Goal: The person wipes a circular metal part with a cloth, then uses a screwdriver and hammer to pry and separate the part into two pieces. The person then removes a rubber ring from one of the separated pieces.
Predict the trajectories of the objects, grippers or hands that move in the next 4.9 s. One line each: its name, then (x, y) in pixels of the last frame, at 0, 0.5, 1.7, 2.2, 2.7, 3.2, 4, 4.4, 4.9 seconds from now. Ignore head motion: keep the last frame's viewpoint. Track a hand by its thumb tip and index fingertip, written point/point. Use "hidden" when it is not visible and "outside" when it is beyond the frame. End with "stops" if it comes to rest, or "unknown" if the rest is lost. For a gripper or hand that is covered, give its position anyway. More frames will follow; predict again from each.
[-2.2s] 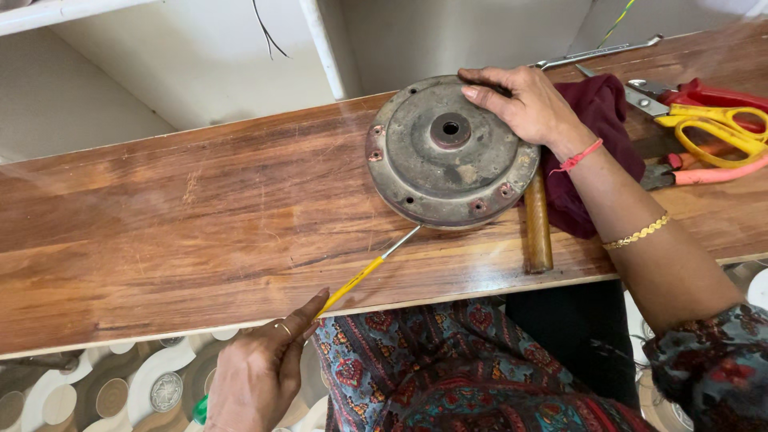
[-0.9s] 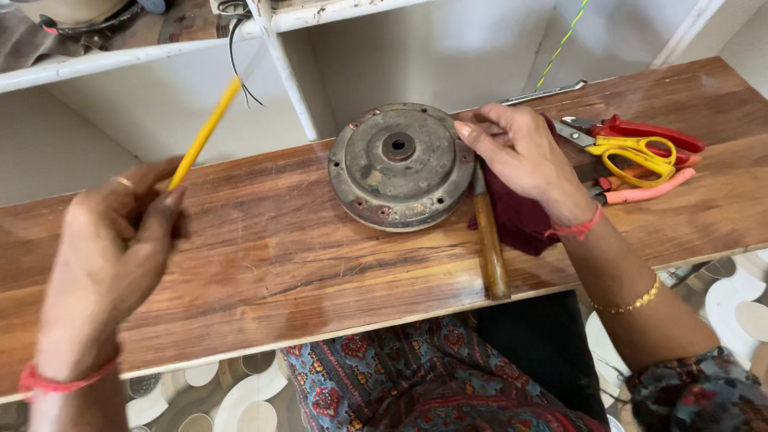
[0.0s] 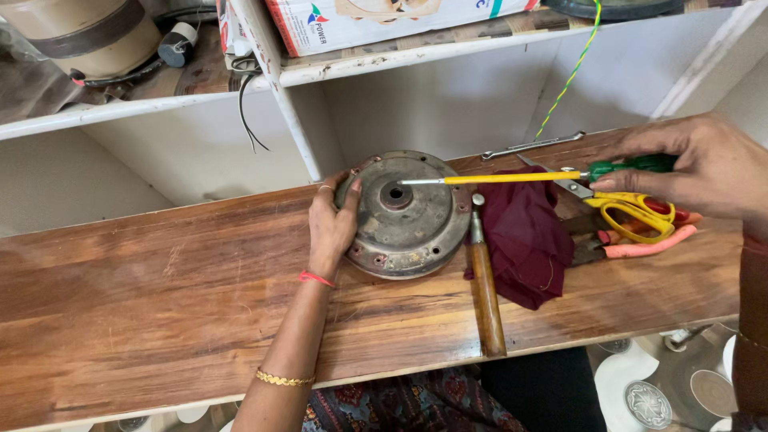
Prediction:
yellow screwdriver with green handle: (546, 176) (529, 156) (471, 143) (530, 152) (541, 172) (566, 192) stops
silver ring wrench: (534, 145) (534, 145) (534, 145) (534, 145) (534, 145) (534, 145) (539, 166) (545, 111) (420, 161)
left hand: (357, 184)/(343, 173) (337, 182)/(349, 181) (337, 195)/(342, 182) (338, 196)/(349, 190) (336, 196)/(343, 188) (319, 206)/(316, 199) (314, 208)/(315, 203) (311, 215)/(318, 204) (314, 216)/(319, 206)
right hand: (604, 184)/(599, 168) (582, 164)/(570, 145) (506, 128)/(523, 114) (540, 169)/(556, 155) (572, 183)/(586, 174) (578, 185)/(587, 178) (552, 176)/(542, 159) (544, 116)/(540, 112) (408, 178)/(401, 171)

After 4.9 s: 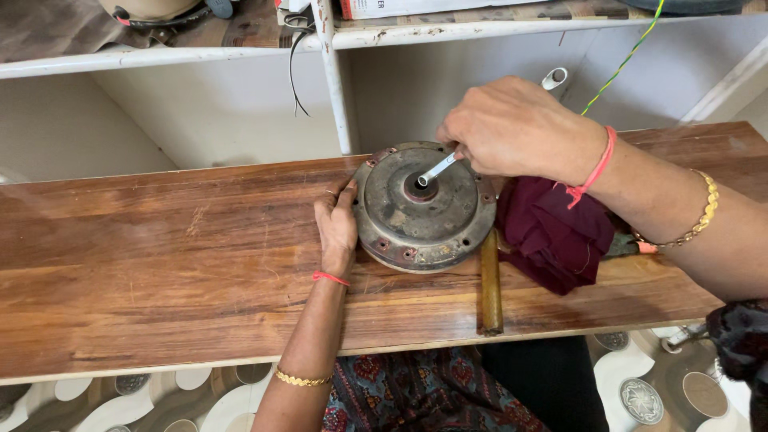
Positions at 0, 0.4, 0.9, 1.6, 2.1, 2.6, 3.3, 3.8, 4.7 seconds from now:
round grey metal cover: (424, 202) (424, 202) (424, 202) (424, 202) (428, 208) (427, 208) (399, 204) stops
silver ring wrench: (486, 134) (495, 145) (512, 168) (609, 207) stops
hammer with wooden handle: (490, 264) (490, 264) (490, 264) (497, 263) (525, 255) (561, 279) (549, 236) (544, 232) (540, 230)
left hand: (351, 185)/(354, 176) (351, 184)/(354, 177) (350, 187)/(357, 180) (415, 167)/(384, 142) (466, 171)/(414, 136) (466, 137)/(424, 153) (410, 113)/(383, 155) (407, 116)/(381, 154) (398, 109)/(370, 157)
right hand: (469, 151)/(461, 144) (483, 156)/(473, 146) (507, 175)/(511, 169) (477, 287)/(515, 231) (517, 274)/(520, 242) (563, 314)/(565, 267) (533, 254)/(547, 215) (525, 245)/(540, 216) (525, 243)/(539, 215)

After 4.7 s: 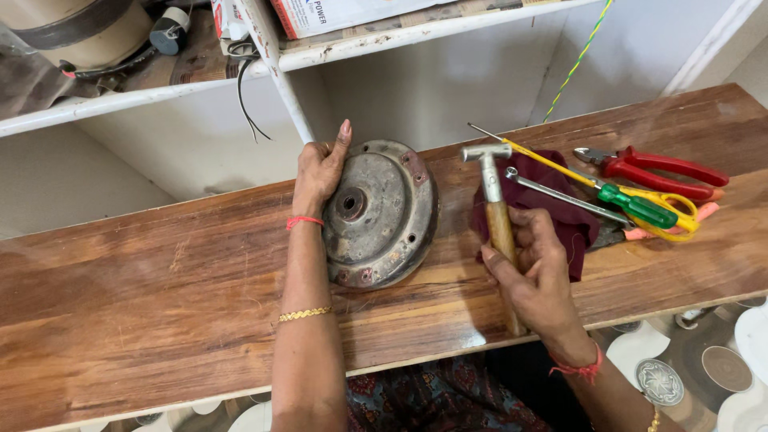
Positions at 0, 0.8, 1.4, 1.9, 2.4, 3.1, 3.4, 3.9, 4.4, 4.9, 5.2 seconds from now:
round grey metal cover: (368, 214) (371, 216) (370, 210) (367, 211) (368, 210) (372, 209) (379, 210) (387, 204) (387, 210) (362, 214) (365, 220)
hammer with wooden handle: (500, 234) (494, 245) (512, 252) (480, 273) (491, 262) (494, 265) (489, 262) (498, 276) (496, 278) (509, 256) (493, 255)
left hand: (349, 126)/(332, 176) (348, 126)/(336, 172) (365, 145)/(342, 168) (364, 144)/(341, 167) (361, 145)/(336, 164) (367, 144)/(339, 167) (384, 156)/(335, 170) (350, 160)/(318, 182) (422, 165)/(388, 150) (379, 157)/(359, 143) (380, 165)/(360, 150)
right hand: (488, 249)/(501, 217) (481, 264)/(487, 227) (501, 260)/(513, 239) (474, 274)/(483, 248) (484, 265)/(489, 249) (484, 260)/(493, 241) (476, 258)/(485, 233) (484, 273)/(492, 244) (479, 278)/(495, 256) (490, 257)/(512, 234) (475, 258)/(497, 232)

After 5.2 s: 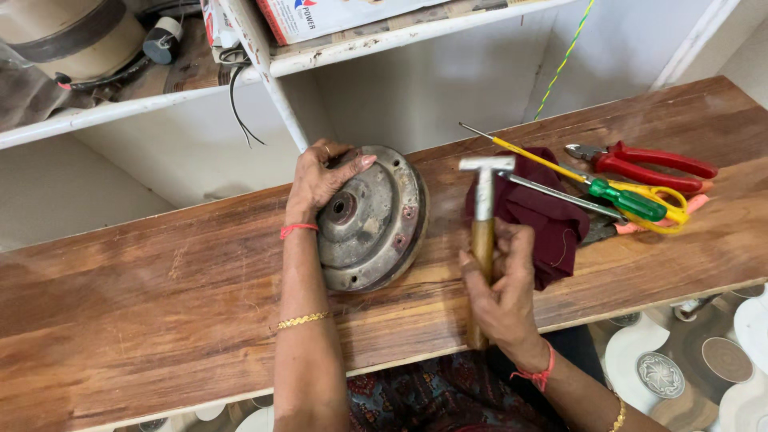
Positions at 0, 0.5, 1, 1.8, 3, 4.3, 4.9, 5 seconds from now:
round grey metal cover: (360, 217) (358, 216) (358, 214) (376, 210) (363, 218) (355, 332) (353, 303) (319, 286)
hammer with wooden handle: (482, 247) (478, 251) (471, 261) (475, 247) (466, 266) stops
left hand: (373, 162)/(353, 147) (370, 161)/(350, 147) (370, 158)/(348, 146) (397, 158)/(361, 146) (377, 288)/(267, 204) (258, 339)/(339, 310) (286, 367)/(291, 332) (258, 346)/(265, 312)
right hand: (467, 251)/(488, 225) (462, 256)/(476, 239) (455, 267)/(465, 245) (462, 245)/(480, 235) (352, 156)/(379, 156) (378, 401)/(395, 335) (456, 327)/(451, 235) (440, 255)/(444, 165)

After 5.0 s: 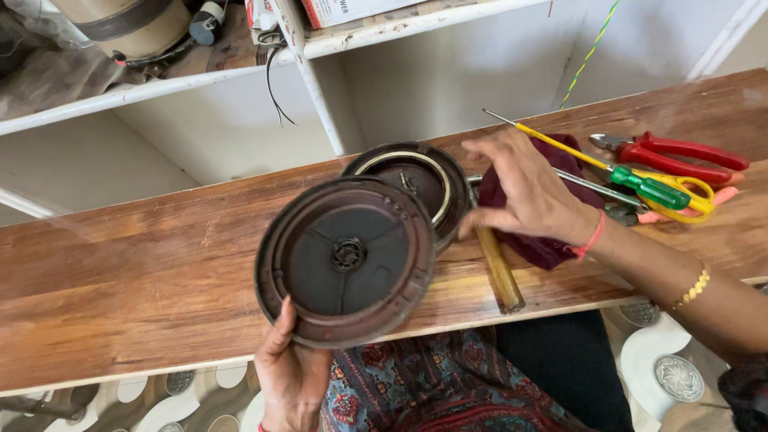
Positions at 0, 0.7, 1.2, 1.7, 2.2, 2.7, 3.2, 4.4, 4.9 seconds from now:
round grey metal cover: (344, 260) (282, 211) (285, 218) (294, 218) (308, 259) stops
round dark metal housing with central bearing: (408, 192) (397, 204) (420, 210) (422, 210) (424, 208) (424, 208) (424, 208) (423, 210) (413, 210)
red and silver ring: (403, 186) (403, 186) (403, 186) (403, 186) (403, 186) (422, 183) (417, 175) (490, 137) (489, 132)
left hand: (286, 311)/(294, 282) (251, 266)/(256, 243) (258, 266)/(264, 245) (259, 255)/(273, 259) (281, 212)/(256, 219) (389, 175)/(390, 168) (398, 158)/(386, 153) (413, 181)/(389, 168) (399, 171)/(390, 156)
right hand: (462, 232)/(470, 145) (429, 193)/(452, 174) (458, 189)/(458, 172) (456, 186)/(462, 175) (450, 168)/(467, 155) (468, 156)/(468, 152) (473, 160)/(477, 161) (516, 117)/(512, 127) (519, 111)/(518, 119)

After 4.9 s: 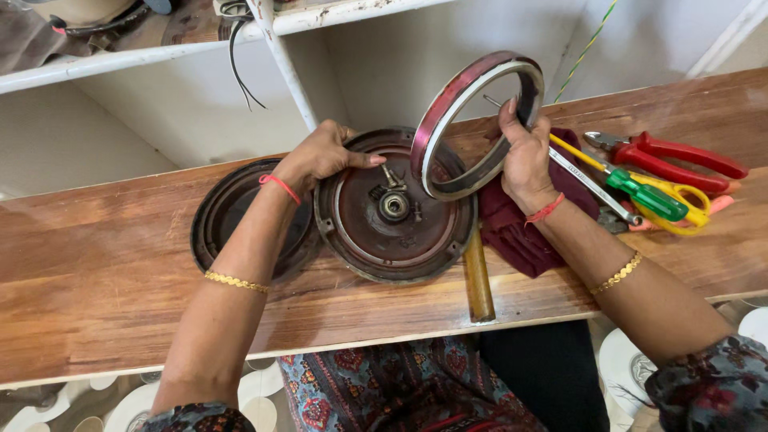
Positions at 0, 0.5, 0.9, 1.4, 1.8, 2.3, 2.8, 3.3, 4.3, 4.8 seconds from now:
yellow screwdriver with green handle: (588, 161) (588, 161) (588, 161) (588, 161) (588, 161) (556, 148) (675, 111) (538, 155) (570, 169) (570, 169)
round dark metal housing with central bearing: (395, 206) (266, 188) (259, 204) (256, 212) stops
red and silver ring: (478, 126) (454, 152) (421, 191) (393, 222) (397, 208) (384, 185) (380, 179) (378, 179) (377, 181) (383, 184)
silver ring wrench: (582, 179) (582, 179) (582, 179) (582, 179) (575, 174) (565, 167) (550, 164) (535, 161) (529, 158) (529, 158)
maroon cloth: (534, 210) (534, 210) (534, 210) (534, 210) (534, 210) (535, 199) (582, 82) (508, 187) (511, 194) (511, 194)
small dark piece of sandpaper: hidden hidden hidden hidden hidden hidden hidden hidden (600, 168) (617, 168)
left hand: (381, 163)/(374, 147) (222, 159)/(219, 158) (216, 182)/(190, 195) (231, 166)/(203, 171) (411, 168)/(415, 135) (384, 137)/(391, 115) (369, 126)/(375, 114) (364, 122)/(370, 112) (361, 126)/(368, 115) (373, 131)/(381, 117)
right hand: (513, 102)/(512, 109) (484, 119)/(484, 135) (450, 158)/(468, 153) (416, 171)/(424, 153) (473, 172)/(492, 105) (531, 195)/(541, 140) (601, 43)/outside (502, 176)/(514, 120) (622, 193)/(592, 160) (619, 182)/(607, 163)

